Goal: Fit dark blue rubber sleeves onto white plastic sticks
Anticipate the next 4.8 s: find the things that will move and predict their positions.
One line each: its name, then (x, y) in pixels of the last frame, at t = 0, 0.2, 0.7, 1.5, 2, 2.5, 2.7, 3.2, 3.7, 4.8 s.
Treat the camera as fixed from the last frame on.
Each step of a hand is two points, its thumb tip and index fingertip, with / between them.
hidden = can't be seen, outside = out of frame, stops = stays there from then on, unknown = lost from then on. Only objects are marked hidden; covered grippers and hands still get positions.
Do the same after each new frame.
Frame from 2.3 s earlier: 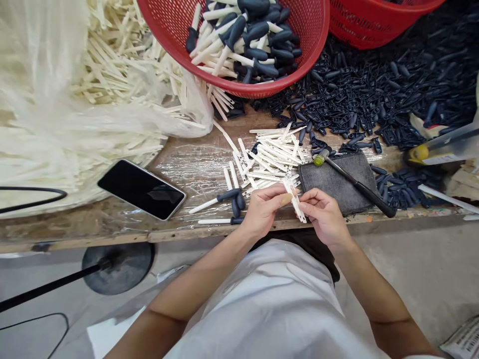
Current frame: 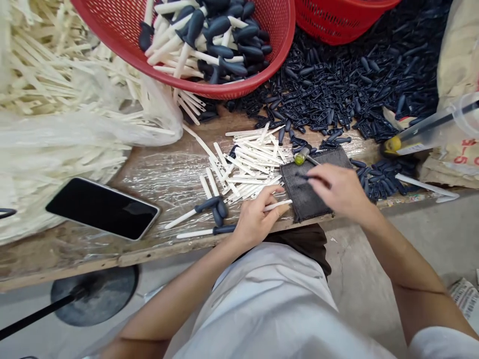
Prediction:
small hammer with yellow tip: (326, 171) (326, 171) (326, 171) (326, 171) (326, 171) (330, 175) (337, 179) (354, 208) (345, 217) (337, 182)
white plastic stick: (278, 204) (281, 204) (277, 203) (267, 197) (278, 208) (274, 207) (282, 202) (284, 199) (281, 201) (186, 197)
dark blue rubber sleeve: (304, 177) (297, 203) (289, 200) (280, 177) (294, 203) (290, 199) (298, 194) (299, 193) (294, 194) (196, 179)
left hand: (284, 206)/(283, 193) (284, 207)/(289, 190) (281, 203)/(286, 200) (276, 203)/(277, 185) (284, 209)/(286, 202) (278, 207)/(279, 215) (284, 202)/(280, 215) (288, 201)/(283, 214) (287, 201)/(287, 210) (196, 194)/(201, 187)
right hand: (316, 177)/(310, 176) (300, 204)/(293, 207) (293, 197)/(289, 203) (295, 180)/(287, 182) (296, 206)/(291, 198) (321, 174)/(322, 169) (327, 176)/(325, 170) (334, 202)/(329, 185) (319, 209)/(314, 191) (261, 179)/(260, 179)

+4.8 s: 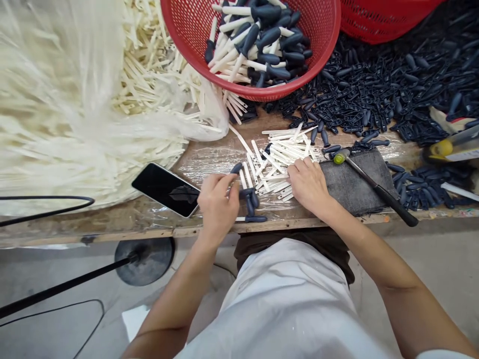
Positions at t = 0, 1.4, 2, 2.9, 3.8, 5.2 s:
dark blue rubber sleeve: (236, 171) (227, 164) stops
white plastic stick: hidden (300, 186) (301, 188) (311, 197) (305, 197) (302, 185)
dark blue rubber sleeve: hidden hidden hidden (357, 148) (321, 187) (313, 166)
left hand: (237, 183)/(240, 178) (302, 181)/(302, 183) (300, 182)/(300, 193) (309, 202)/(315, 199) (309, 199)/(314, 181) (316, 189)/(311, 173)
right hand: (292, 175)/(290, 175) (306, 189)/(301, 183) (309, 196)/(299, 190) (359, 153)/(352, 156) (331, 192)/(324, 194) (326, 173)/(329, 173)

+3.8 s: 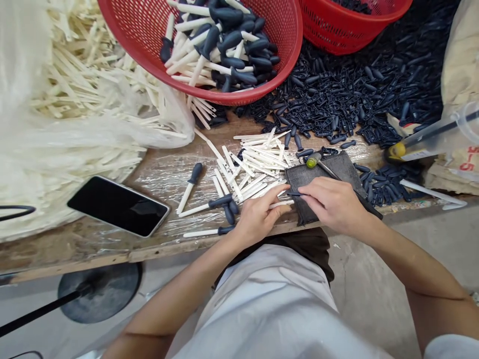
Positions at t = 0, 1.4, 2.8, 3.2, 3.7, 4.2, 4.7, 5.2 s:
small hammer with yellow tip: (339, 181) (339, 181) (339, 181) (342, 183) (360, 207) (353, 220) (359, 215) (348, 228)
white plastic stick: (281, 203) (274, 192) (282, 217) (281, 209) (292, 203) stops
dark blue rubber sleeve: (295, 193) (286, 172) (299, 214) (297, 201) (306, 195) stops
left hand: (284, 206)/(289, 187) (290, 196)/(285, 179) (295, 218)/(298, 212) (284, 209)/(288, 209) (291, 203)/(288, 213) (292, 203)/(289, 213) (290, 204)/(293, 201) (288, 204)/(292, 202)
right hand: (303, 198)/(298, 200) (298, 180)/(301, 179) (304, 213)/(302, 213) (329, 180)/(331, 175) (338, 202)/(333, 184) (324, 211)/(317, 191) (331, 203)/(328, 184) (327, 215)/(318, 197)

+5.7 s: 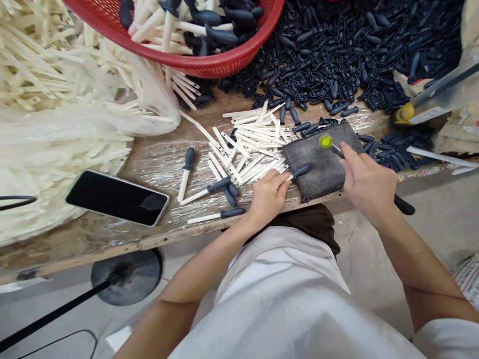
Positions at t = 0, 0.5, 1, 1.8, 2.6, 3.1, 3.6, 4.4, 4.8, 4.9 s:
small hammer with yellow tip: (363, 174) (348, 158) stops
white plastic stick: (287, 179) (180, 183) (180, 197) stops
dark blue rubber sleeve: (302, 171) (195, 167) (199, 175) stops
white plastic stick: hidden hidden (255, 178) (263, 187) (277, 184) (279, 184) (275, 180) (290, 189) (275, 176) (271, 178)
dark blue rubber sleeve: hidden hidden hidden hidden hidden hidden hidden hidden (323, 119) (327, 105)
left hand: (287, 180)/(291, 177) (183, 179)/(182, 173) (252, 179)/(255, 179) (260, 183)/(264, 182) (279, 179)/(281, 186) (278, 178)/(283, 184) (276, 179)/(280, 187) (288, 190)/(291, 195) (277, 180)/(281, 175) (279, 178)/(280, 178)
right hand: (341, 163)/(339, 144) (272, 178)/(273, 182) (269, 183)/(259, 184) (276, 189)/(268, 186) (285, 187)/(276, 179) (287, 188)/(277, 180) (292, 190)/(276, 182) (295, 179)/(297, 186) (329, 118)/(328, 116) (324, 115)/(321, 112)

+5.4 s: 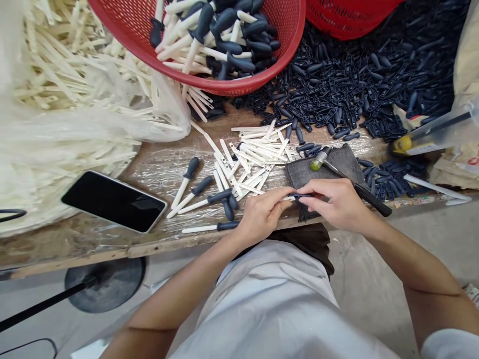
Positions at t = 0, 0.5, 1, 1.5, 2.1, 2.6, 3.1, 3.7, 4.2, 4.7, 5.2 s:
small hammer with yellow tip: (350, 182) (350, 182) (350, 182) (350, 182) (350, 182) (350, 182) (355, 195) (360, 220) (359, 219) (358, 220) (354, 227)
white plastic stick: (286, 198) (275, 184) (272, 182) (278, 181) (291, 203) (288, 211) (287, 201) (288, 199) (289, 201) (288, 198) (291, 196)
dark blue rubber sleeve: (302, 197) (287, 174) (282, 169) (283, 161) (308, 196) (306, 206) (304, 190) (307, 190) (307, 191) (301, 194) (307, 190)
left hand: (289, 201)/(295, 192) (284, 184)/(284, 182) (282, 182)/(281, 177) (294, 186)/(290, 175) (301, 205)/(302, 197) (298, 212)/(302, 204) (290, 202)/(291, 209) (292, 202)/(292, 205) (291, 202)/(292, 202) (286, 201)/(291, 195) (290, 199)/(294, 194)
right hand: (301, 198)/(297, 198) (314, 151)/(308, 153) (330, 113)/(325, 117) (299, 194)/(293, 192) (314, 197)/(314, 193) (313, 204)/(309, 203) (337, 189)/(334, 181) (325, 206)/(319, 187) (326, 205)/(320, 188) (333, 206)/(327, 190) (324, 209)/(320, 192)

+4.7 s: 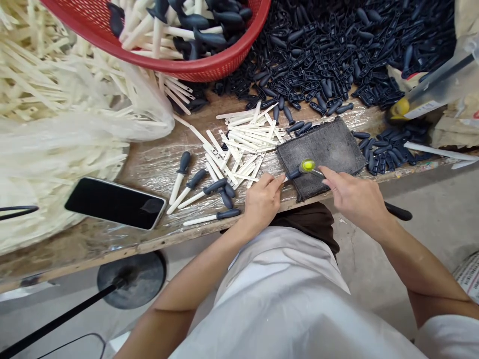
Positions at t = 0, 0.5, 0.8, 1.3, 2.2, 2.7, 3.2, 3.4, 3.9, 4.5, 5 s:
small hammer with yellow tip: (353, 189) (347, 197) (349, 162) (332, 158) stops
white plastic stick: (283, 181) (287, 178) (266, 180) (177, 199) stops
dark blue rubber sleeve: (295, 175) (302, 169) (282, 170) (193, 176) stops
white plastic stick: hidden hidden hidden (255, 183) (253, 188) (260, 188) (257, 185) (262, 190) (276, 198) (263, 181) (273, 176)
dark blue rubber sleeve: hidden hidden hidden hidden hidden hidden hidden hidden hidden (307, 94) (278, 169)
left hand: (281, 184)/(286, 177) (285, 181)/(289, 176) (264, 181)/(269, 176) (211, 195)/(214, 190) (250, 184)/(256, 186) (259, 183)/(264, 186) (260, 182)/(266, 189) (258, 188)/(265, 188) (274, 200)/(280, 205) (271, 180)/(269, 180) (276, 176)/(282, 171)
right hand: (329, 181)/(321, 166) (319, 185)/(314, 170) (329, 151)/(327, 137) (255, 187)/(259, 193) (261, 188)/(252, 188) (273, 190)/(262, 184) (275, 195)/(259, 190) (281, 194)/(264, 193) (280, 197)/(281, 205) (300, 103)/(304, 103) (276, 165)/(282, 169)

